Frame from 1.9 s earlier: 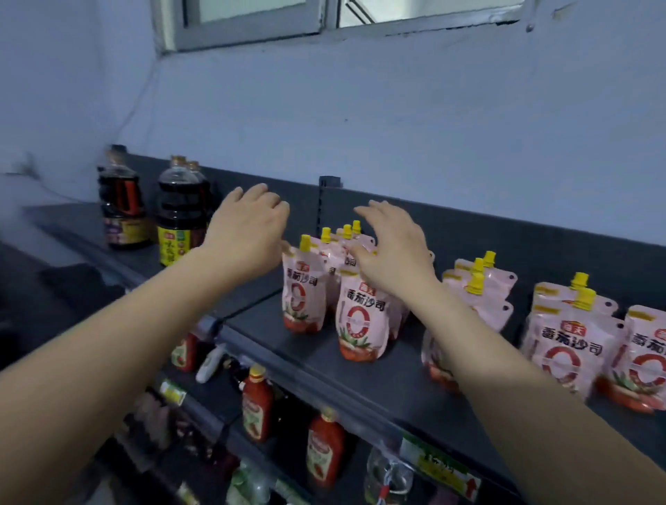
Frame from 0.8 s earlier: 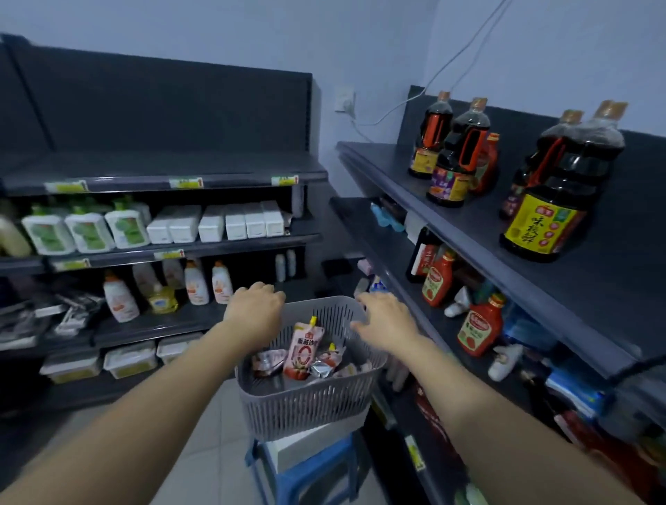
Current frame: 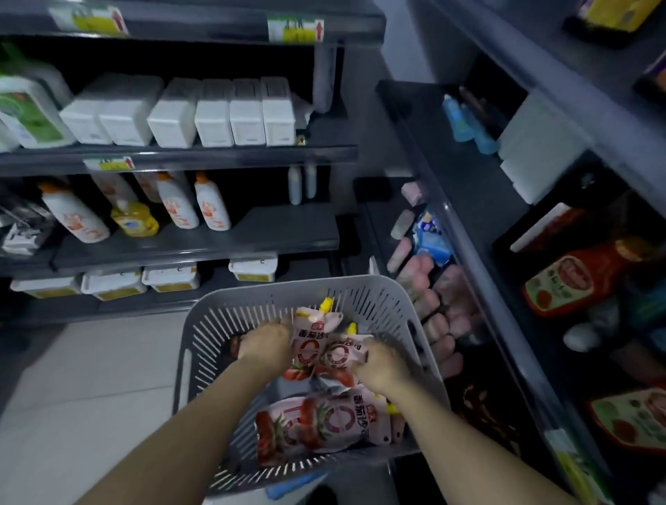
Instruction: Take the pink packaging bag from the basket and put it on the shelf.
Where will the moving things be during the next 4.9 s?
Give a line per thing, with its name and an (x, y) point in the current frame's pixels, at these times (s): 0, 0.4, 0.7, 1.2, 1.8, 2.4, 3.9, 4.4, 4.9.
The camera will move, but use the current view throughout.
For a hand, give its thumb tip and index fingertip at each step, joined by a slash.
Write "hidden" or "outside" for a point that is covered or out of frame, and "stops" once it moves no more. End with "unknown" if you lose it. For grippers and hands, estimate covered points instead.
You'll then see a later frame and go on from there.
pink ketchup pouch with yellow cap: (309, 342) (308, 341) (303, 347) (377, 387) hidden hidden hidden hidden hidden
pink ketchup pouch with yellow cap: (341, 359) (339, 361) (338, 357) (460, 418) hidden hidden hidden hidden hidden
left hand: (297, 342)/(288, 321) (296, 331)/(295, 338) (288, 332)/(291, 340) (365, 352)/(383, 361) unknown
right hand: (350, 360)/(359, 347) (345, 346)/(350, 358) (346, 349)/(352, 357) (492, 430)/(490, 435) unknown

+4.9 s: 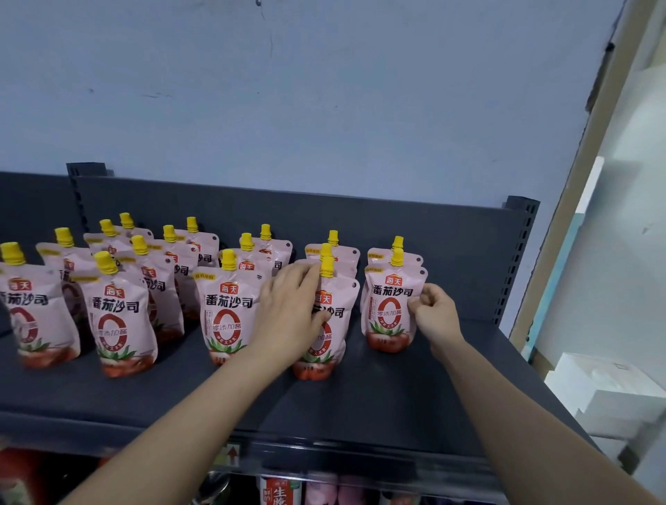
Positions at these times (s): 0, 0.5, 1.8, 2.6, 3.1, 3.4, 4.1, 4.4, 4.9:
left hand: (331, 309)/(323, 260) (294, 300)/(292, 251) unknown
right hand: (412, 299)/(408, 290) (385, 267)/(402, 232) outside outside outside outside outside outside outside

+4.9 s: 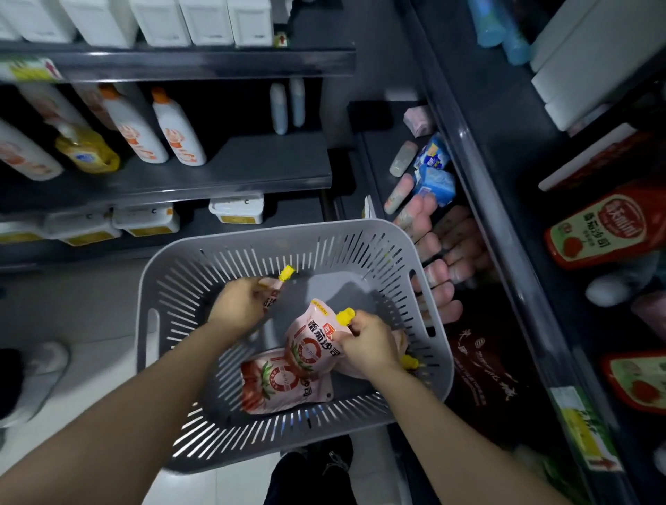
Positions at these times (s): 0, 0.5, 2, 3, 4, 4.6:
pink ketchup pouch with yellow cap: (268, 295) (282, 321) hidden hidden hidden hidden
pink ketchup pouch with yellow cap: (315, 342) (368, 382) hidden hidden hidden hidden
right hand: (335, 332)/(340, 333) (389, 347)/(391, 345) unknown

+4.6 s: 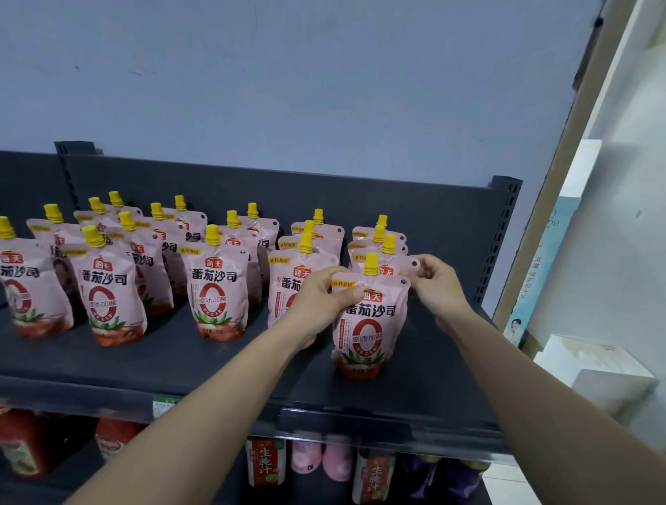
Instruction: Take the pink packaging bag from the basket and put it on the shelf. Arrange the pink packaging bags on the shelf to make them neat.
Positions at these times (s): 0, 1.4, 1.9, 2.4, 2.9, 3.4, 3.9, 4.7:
pink ketchup pouch with yellow cap: (366, 323) (381, 325) (372, 350) (372, 350) hidden hidden hidden hidden
left hand: (363, 292)/(364, 284) (361, 302)/(362, 280) (240, 282)/(231, 256) outside unknown
right hand: (402, 271)/(400, 264) (420, 256)/(421, 250) (313, 234)/(319, 200) outside outside outside outside outside

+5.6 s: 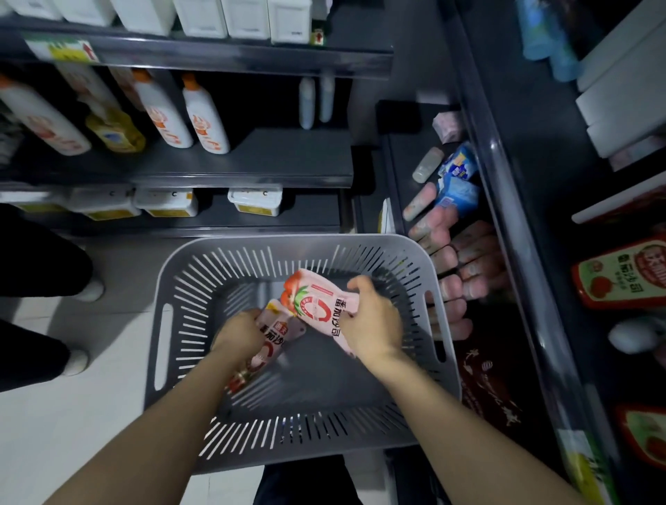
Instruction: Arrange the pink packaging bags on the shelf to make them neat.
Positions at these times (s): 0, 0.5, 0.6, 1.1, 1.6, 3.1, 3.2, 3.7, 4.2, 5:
pink ketchup pouch with yellow cap: (270, 339) (262, 343) (259, 344) (292, 317) (455, 419) hidden hidden hidden hidden hidden
pink ketchup pouch with yellow cap: (321, 307) (340, 324) (343, 322) (358, 318) (622, 475) hidden hidden hidden hidden hidden
left hand: (254, 333)/(264, 321) (261, 316)/(260, 321) (259, 316)/(258, 321) (288, 299)/(291, 302) (453, 367)/(492, 378) unknown
right hand: (350, 311)/(347, 285) (345, 313)/(353, 296) (355, 326)/(367, 305) (376, 312)/(376, 309) outside unknown

